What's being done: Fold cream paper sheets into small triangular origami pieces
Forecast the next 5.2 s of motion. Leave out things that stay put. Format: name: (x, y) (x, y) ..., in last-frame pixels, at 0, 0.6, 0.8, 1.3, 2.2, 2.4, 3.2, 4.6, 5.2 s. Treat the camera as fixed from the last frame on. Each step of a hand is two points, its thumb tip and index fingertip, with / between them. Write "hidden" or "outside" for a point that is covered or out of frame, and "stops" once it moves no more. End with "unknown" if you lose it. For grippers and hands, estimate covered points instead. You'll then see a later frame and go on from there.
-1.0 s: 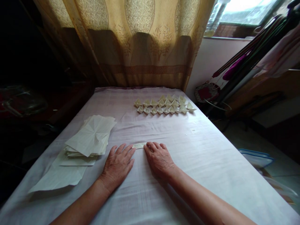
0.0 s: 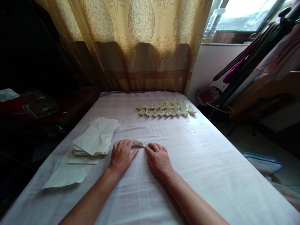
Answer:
left hand: (136, 149)/(133, 145) (136, 146)/(139, 144) (136, 148)/(140, 148) (140, 148)/(144, 147) (139, 149)/(143, 151) (139, 151)/(143, 151) (137, 152)/(142, 151) (134, 148)/(136, 148) (133, 143)/(134, 140)
right hand: (149, 154)/(144, 147) (151, 146)/(148, 141) (146, 144)/(145, 148) (147, 146)/(145, 151) (147, 146)/(148, 152) (148, 147)/(147, 152) (150, 145)/(151, 147) (150, 149)/(146, 151) (151, 146)/(149, 147)

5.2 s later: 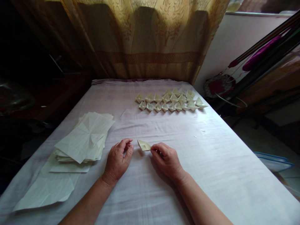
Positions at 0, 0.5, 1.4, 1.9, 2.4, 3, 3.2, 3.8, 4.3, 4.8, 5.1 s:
small cream origami boat: (144, 146) (151, 142) (147, 127) (134, 107) stops
creased cream paper sheet: (87, 135) (87, 135) (87, 135) (87, 135) (87, 135) (87, 135) (87, 135) (92, 132) (118, 132) (132, 132) (137, 134)
left hand: (132, 146)/(132, 142) (131, 146)/(133, 145) (128, 141)/(130, 139) (125, 139)/(128, 137) (126, 138)/(129, 137) (125, 138)/(128, 136) (121, 137)/(126, 139) (117, 138)/(121, 147) (137, 149)/(139, 144) (135, 146)/(140, 143) (131, 145)/(136, 144)
right hand: (154, 150)/(151, 152) (159, 149)/(158, 152) (151, 135)/(148, 135) (135, 109)/(134, 109) (136, 112)/(136, 109) (133, 118)/(132, 117) (122, 121)/(122, 121) (118, 122)/(118, 125) (144, 133)/(144, 138) (150, 143)/(150, 149) (163, 139)/(160, 128)

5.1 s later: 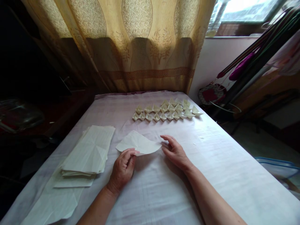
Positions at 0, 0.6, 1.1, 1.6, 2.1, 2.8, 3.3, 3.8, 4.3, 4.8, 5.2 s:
creased cream paper sheet: (138, 144) (147, 160) (147, 168) (144, 160) stops
left hand: (133, 156)/(138, 154) (135, 174)/(140, 174) (136, 178)/(138, 178) (146, 174)/(150, 164) (153, 182)/(151, 163) (152, 181)/(151, 161) (151, 180)/(151, 161) (152, 178)/(150, 160) (152, 179)/(150, 161) (152, 179)/(150, 162) (150, 180)/(153, 164)
right hand: (164, 147)/(160, 137) (160, 162)/(154, 160) (161, 172)/(159, 175) (157, 159)/(159, 164) (155, 155)/(157, 158) (155, 154)/(156, 155) (154, 155)/(155, 159) (155, 155)/(155, 160) (153, 158)/(154, 159) (153, 163)/(155, 159) (161, 164)/(161, 159)

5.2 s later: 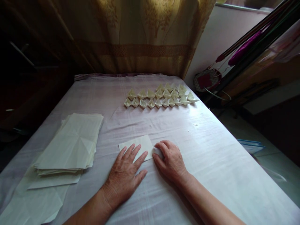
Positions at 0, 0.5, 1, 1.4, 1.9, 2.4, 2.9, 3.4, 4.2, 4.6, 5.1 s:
left hand: (144, 169)/(148, 153) (141, 175)/(149, 160) (128, 184)/(136, 167) (119, 189)/(127, 170) (120, 188)/(129, 170) (119, 189)/(128, 171) (141, 158)/(145, 150) (136, 157)/(135, 141) (129, 170)/(130, 165) (130, 168)/(130, 162) (127, 168)/(131, 158)
right hand: (156, 153)/(155, 148) (156, 152)/(156, 152) (156, 152)/(156, 152) (155, 152)/(156, 152) (136, 161)/(132, 147) (141, 157)/(137, 142) (148, 154)/(144, 140) (148, 154)/(144, 141) (142, 168)/(138, 166) (141, 164)/(137, 162) (140, 162)/(138, 162)

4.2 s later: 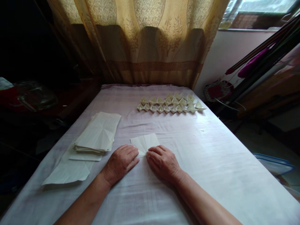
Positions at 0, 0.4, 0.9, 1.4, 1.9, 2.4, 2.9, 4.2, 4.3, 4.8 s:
creased cream paper sheet: (145, 144) (145, 144) (145, 144) (147, 146) (147, 158) (145, 151) stops
left hand: (139, 158)/(139, 154) (139, 156)/(140, 152) (137, 156)/(140, 149) (137, 158)/(141, 156) (137, 161)/(141, 161) (138, 155)/(136, 159) (141, 162)/(147, 151) (144, 168)/(149, 154) stops
right hand: (149, 157)/(146, 156) (148, 155)/(145, 153) (148, 152)/(146, 153) (150, 155)/(146, 156) (160, 165)/(151, 159) (155, 152)/(155, 156) (153, 149)/(155, 154) (154, 149)/(150, 144) stops

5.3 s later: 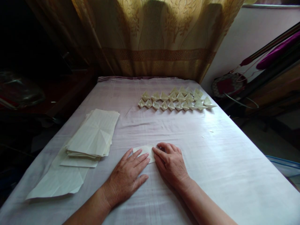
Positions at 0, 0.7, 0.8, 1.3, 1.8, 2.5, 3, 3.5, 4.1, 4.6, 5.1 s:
left hand: (145, 176)/(151, 160) (145, 175)/(151, 160) (145, 175)/(151, 161) (145, 175)/(151, 161) (144, 174)/(151, 161) (143, 173)/(151, 161) (146, 174)/(151, 161) (146, 173)/(153, 164) (147, 172)/(156, 163) stops
right hand: (156, 153)/(151, 149) (157, 154)/(152, 147) (157, 154)/(152, 147) (156, 155)/(151, 147) (156, 155)/(151, 148) (156, 155)/(151, 149) (157, 154)/(152, 147) (157, 153)/(152, 147) (161, 165)/(154, 159) (157, 150)/(151, 144) (162, 167)/(156, 158)

